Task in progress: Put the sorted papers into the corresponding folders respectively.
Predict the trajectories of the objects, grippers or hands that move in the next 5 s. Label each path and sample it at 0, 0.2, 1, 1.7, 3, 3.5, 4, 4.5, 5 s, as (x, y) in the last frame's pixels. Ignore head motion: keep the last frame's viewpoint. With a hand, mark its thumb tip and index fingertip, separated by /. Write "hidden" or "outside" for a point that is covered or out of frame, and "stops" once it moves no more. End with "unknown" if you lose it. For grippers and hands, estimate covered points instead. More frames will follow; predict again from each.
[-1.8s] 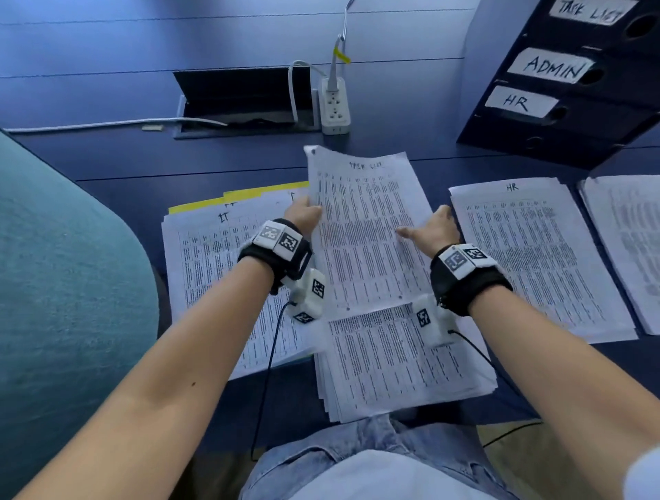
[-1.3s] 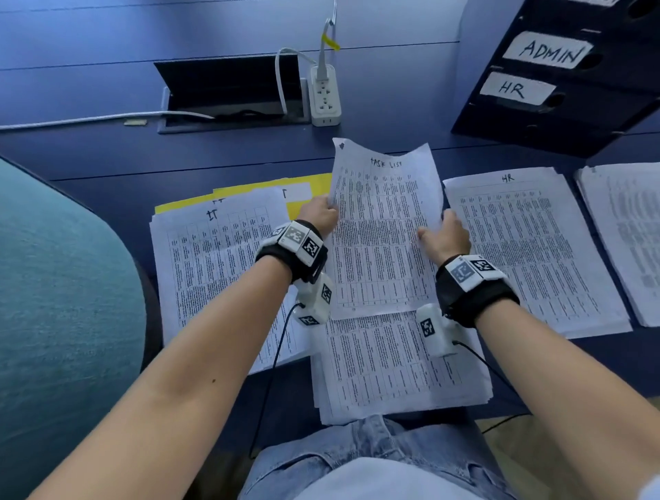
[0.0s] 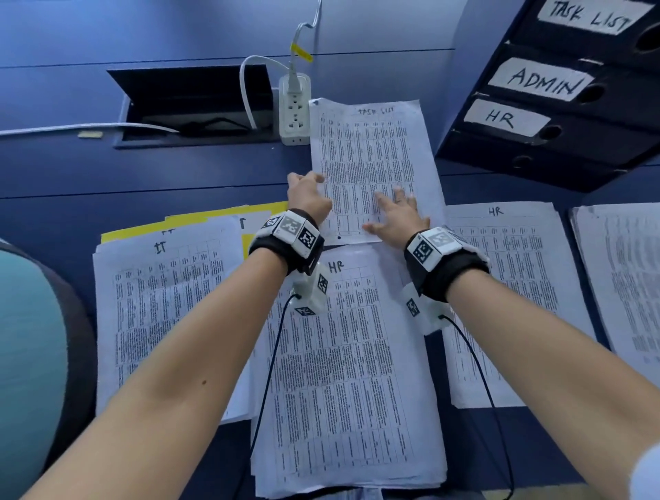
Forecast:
bundle of sheets headed HR: (345, 363) (345, 363) (345, 363) (342, 349) stops
left hand: (318, 199)/(321, 180) (301, 200)/(313, 193) (271, 273)/(287, 257) (274, 277)/(272, 281) (283, 293)/(298, 278) (277, 274)/(287, 254) (289, 267)/(288, 308) (282, 283)/(288, 260) (283, 276)/(287, 264)
right hand: (363, 225)/(375, 188) (351, 234)/(360, 194) (317, 310)/(323, 281) (319, 310)/(321, 259) (325, 338)/(319, 284) (327, 331)/(315, 308) (331, 343)/(323, 308) (314, 355)/(300, 323) (312, 330)/(303, 308)

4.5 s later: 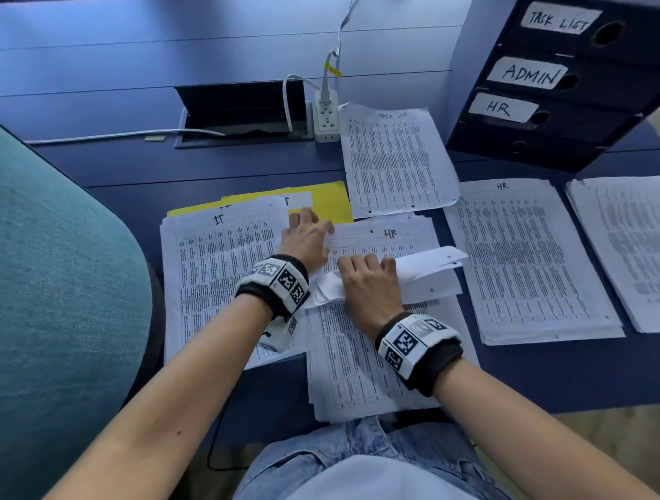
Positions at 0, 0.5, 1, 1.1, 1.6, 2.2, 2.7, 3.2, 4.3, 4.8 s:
bundle of sheets headed HR: (379, 320) (377, 318) (379, 317) (380, 316) (380, 326) (391, 280) (397, 125) (402, 180) (515, 251) (529, 249)
left hand: (327, 243)/(330, 226) (326, 240)/(329, 231) (342, 243)/(339, 242) (332, 249)/(340, 248) (312, 245)/(323, 225) (349, 187)/(353, 210) (316, 108)/(303, 83) (347, 170)/(328, 149) (475, 260)/(467, 229) (421, 196)/(421, 184)
right hand: (360, 297)/(345, 272) (357, 275)/(348, 259) (367, 269)/(366, 259) (370, 271)/(364, 237) (375, 296)/(357, 278) (374, 192)/(389, 199) (476, 144)/(476, 144) (478, 191)/(491, 191) (549, 259)/(551, 246) (469, 209)/(465, 190)

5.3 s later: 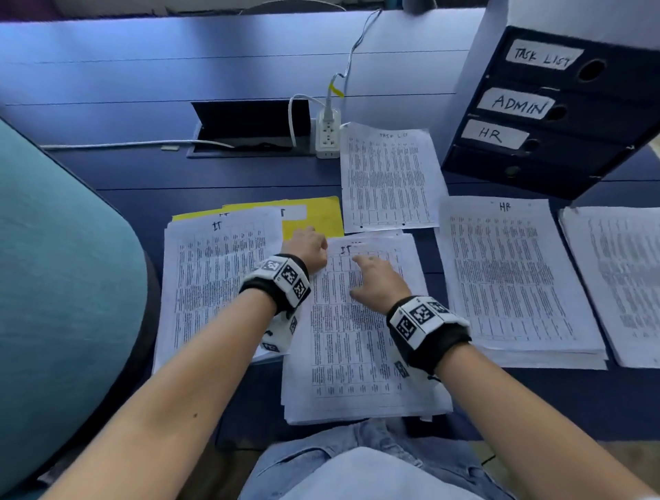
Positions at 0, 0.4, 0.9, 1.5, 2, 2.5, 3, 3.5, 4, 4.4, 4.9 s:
bundle of sheets headed IT: (359, 322) (359, 322) (359, 322) (357, 329) (362, 325) (361, 339) (354, 330) (277, 211) (229, 287) (228, 288) (216, 287)
left hand: (321, 250)/(323, 246) (318, 256)/(321, 244) (307, 249)/(310, 241) (324, 259)/(321, 261) (323, 260)/(317, 259) (317, 233)/(311, 250) (320, 274)/(335, 267) (222, 200)/(225, 194) (193, 265)/(159, 245) (212, 271)/(183, 237) (315, 256)/(315, 236)
right hand: (351, 288)/(352, 255) (345, 295)/(352, 254) (344, 297)/(350, 250) (347, 273)/(347, 250) (346, 251)/(346, 234) (340, 285)/(348, 290) (360, 264)/(357, 263) (347, 217)/(347, 227) (282, 278)/(282, 284) (281, 272)/(286, 254) (343, 295)/(351, 264)

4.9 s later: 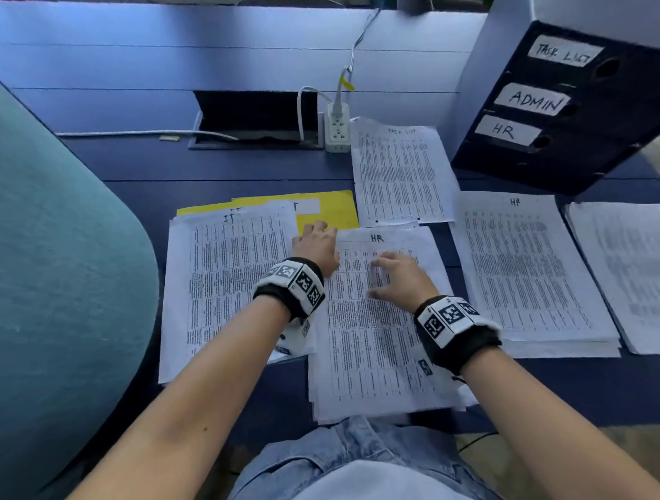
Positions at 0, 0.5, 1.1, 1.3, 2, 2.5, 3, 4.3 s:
left hand: (334, 250)/(333, 230) (314, 238)/(326, 231) (361, 268)/(347, 280) (358, 222)/(345, 256) (334, 230)/(330, 233) (345, 229)/(357, 225) (350, 235)/(355, 241) (323, 236)/(331, 235)
right hand: (365, 290)/(370, 258) (364, 287)/(369, 258) (382, 273)/(385, 235) (394, 276)/(391, 272) (373, 268)/(379, 272) (372, 256)/(375, 229) (367, 261)/(366, 243) (360, 307)/(371, 298)

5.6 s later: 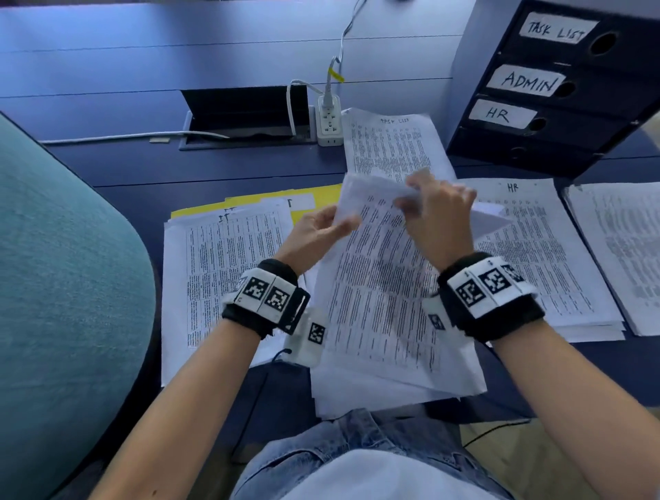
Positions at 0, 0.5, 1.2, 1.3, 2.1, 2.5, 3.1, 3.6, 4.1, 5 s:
bundle of sheets headed HR: (392, 280) (371, 254) (407, 186) (418, 181) (529, 259) (527, 258) (534, 257) stops
left hand: (364, 209)/(361, 218) (328, 211)/(321, 205) (361, 200)/(346, 194) (366, 190)/(354, 184) (475, 265)/(457, 233) (483, 257)/(465, 231) (341, 220)/(334, 207) (336, 240)/(340, 224) (364, 255)/(355, 265) (342, 239)/(343, 242)
right hand: (397, 191)/(403, 182) (417, 239)/(413, 228) (456, 214)/(459, 209) (468, 212)/(473, 205) (593, 263)/(598, 236) (521, 272)/(523, 245) (391, 252)/(385, 236) (383, 268)/(374, 241) (389, 275)/(382, 233) (400, 250)/(388, 228)

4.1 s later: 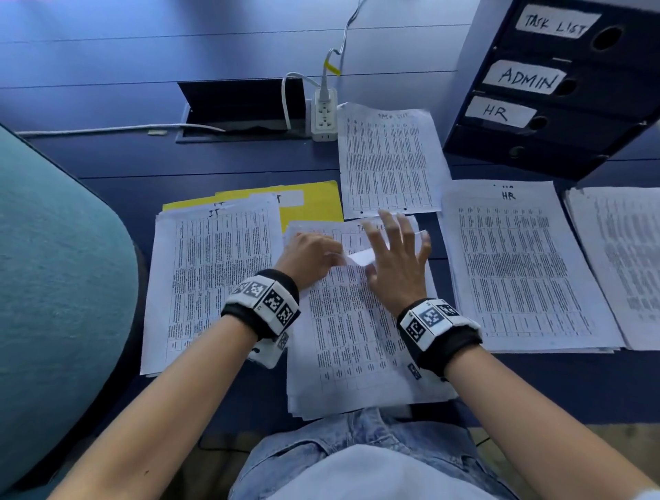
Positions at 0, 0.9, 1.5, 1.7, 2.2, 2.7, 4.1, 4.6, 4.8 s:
bundle of sheets headed TASK LIST: (363, 314) (366, 314) (367, 317) (366, 317) (366, 316) (371, 326) (376, 99) (416, 98) (400, 95)
left hand: (345, 255)/(336, 265) (322, 239)/(326, 241) (319, 238)/(324, 224) (311, 232)/(314, 226) (305, 226)/(311, 231) (319, 210)/(325, 226) (336, 121)/(325, 110) (370, 128)/(363, 123) (351, 128)/(349, 121)
right hand: (371, 276)/(365, 234) (382, 252)/(372, 229) (363, 285)/(348, 266) (364, 279)/(344, 258) (356, 278)/(344, 263) (366, 266)/(354, 255) (433, 130)/(433, 120) (444, 135)/(463, 113) (446, 126)/(469, 94)

